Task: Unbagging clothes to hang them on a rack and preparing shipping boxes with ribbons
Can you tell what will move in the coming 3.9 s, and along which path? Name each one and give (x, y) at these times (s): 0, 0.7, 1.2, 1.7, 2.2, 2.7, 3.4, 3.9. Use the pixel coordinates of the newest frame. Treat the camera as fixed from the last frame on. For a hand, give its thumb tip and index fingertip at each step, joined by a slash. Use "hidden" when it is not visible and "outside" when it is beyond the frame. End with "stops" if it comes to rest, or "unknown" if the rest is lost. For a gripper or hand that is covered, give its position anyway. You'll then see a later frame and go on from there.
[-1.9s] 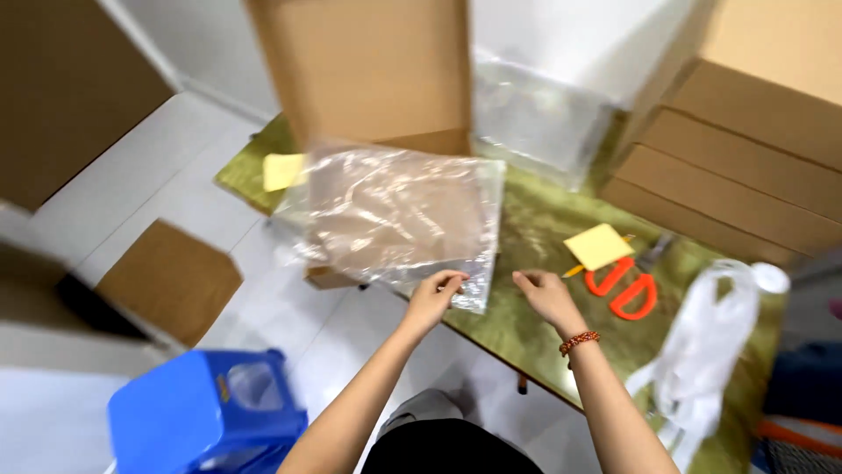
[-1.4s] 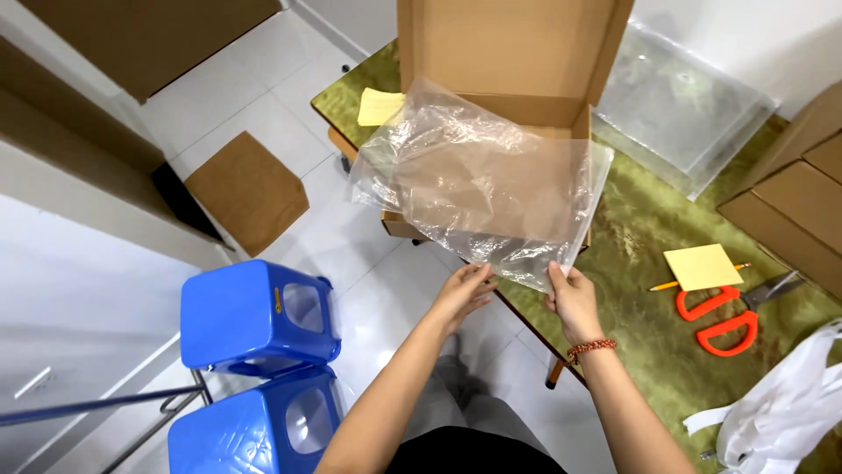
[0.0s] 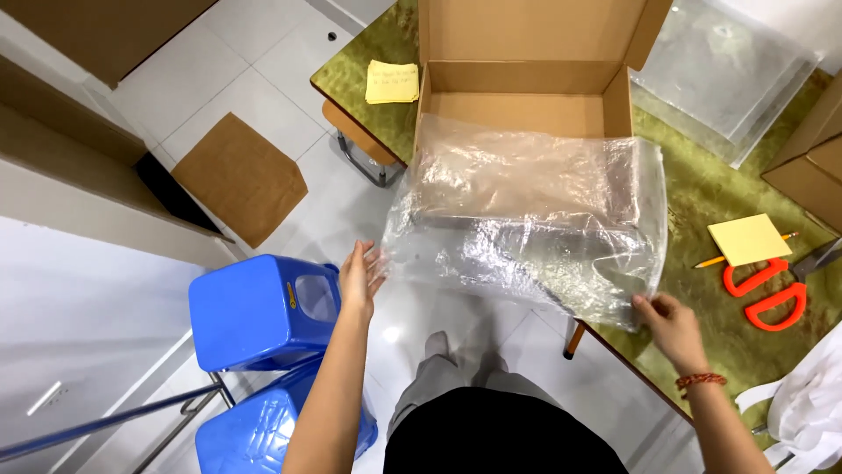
clear plastic zip bag: (526, 221) (533, 213) (526, 219) (527, 219) (530, 210) (521, 227) (522, 209) (529, 178)
left hand: (360, 241)/(374, 241) (406, 182)/(409, 190) (390, 187)/(396, 189) (390, 172)/(391, 175) (393, 142)/(390, 149) (512, 129)/(507, 120) (634, 90)/(627, 91) (586, 4)/(582, 12)
right hand: (637, 296)/(639, 307) (657, 178)/(657, 192) (659, 176)/(652, 182) (665, 178)/(659, 176) (691, 147)/(684, 148) (628, 159)/(620, 155) (642, 99)/(616, 111) (668, 157)/(658, 168)

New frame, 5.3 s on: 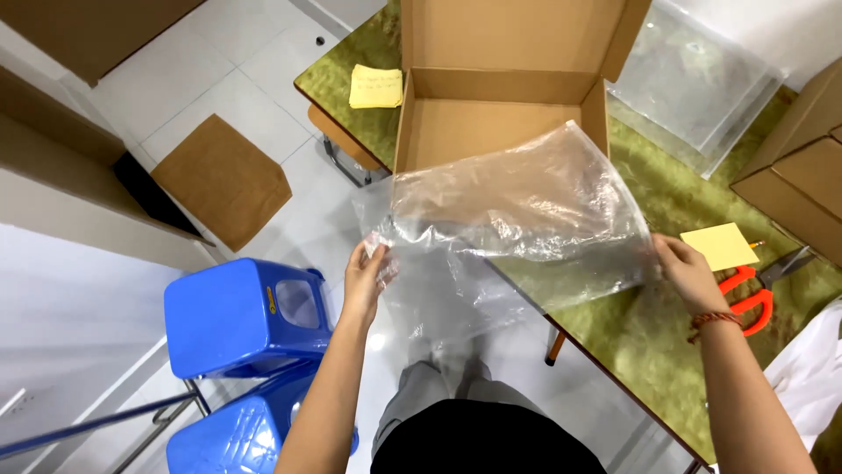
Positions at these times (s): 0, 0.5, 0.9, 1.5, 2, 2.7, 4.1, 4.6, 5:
clear plastic zip bag: (510, 237) (544, 233) outside (788, 39) (633, 97) (620, 118) (677, 72) stops
brown cardboard box with hinged lid: (507, 103) (507, 103) (507, 103) (507, 103) (507, 103) (507, 103) (526, 99) (514, 147) (497, 149)
left hand: (382, 247)/(376, 239) (416, 196)/(417, 175) (629, 104)/(640, 87) outside outside (660, 145)/(658, 125) (404, 162)/(400, 153) (384, 190)/(389, 184) (370, 197)/(383, 196)
right hand: (654, 239)/(648, 239) (748, 200)/(735, 201) outside outside (749, 131)/(774, 110) (717, 148)/(738, 133) (664, 60)/(656, 58) (682, 151)/(744, 120) (624, 232)/(613, 215)

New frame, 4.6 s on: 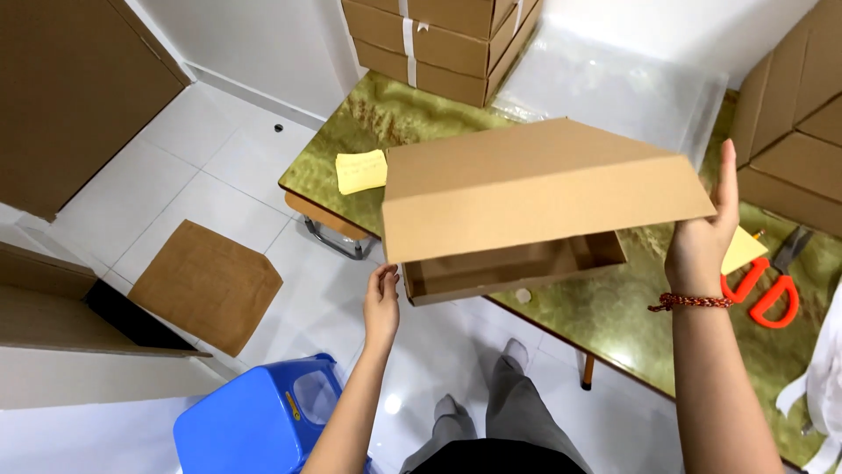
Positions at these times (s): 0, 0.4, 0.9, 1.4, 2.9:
brown cardboard box with hinged lid: (513, 211) (494, 214) (498, 215) (547, 183) (552, 76)
left hand: (388, 275)/(390, 266) (376, 286)/(387, 280) (389, 276)/(388, 270) (373, 181)/(384, 153) (422, 60)/(413, 52)
right hand: (677, 184)/(725, 146) (639, 264)/(624, 251) (629, 295)/(612, 273) (726, 189)/(709, 167) (686, 58)/(680, 44)

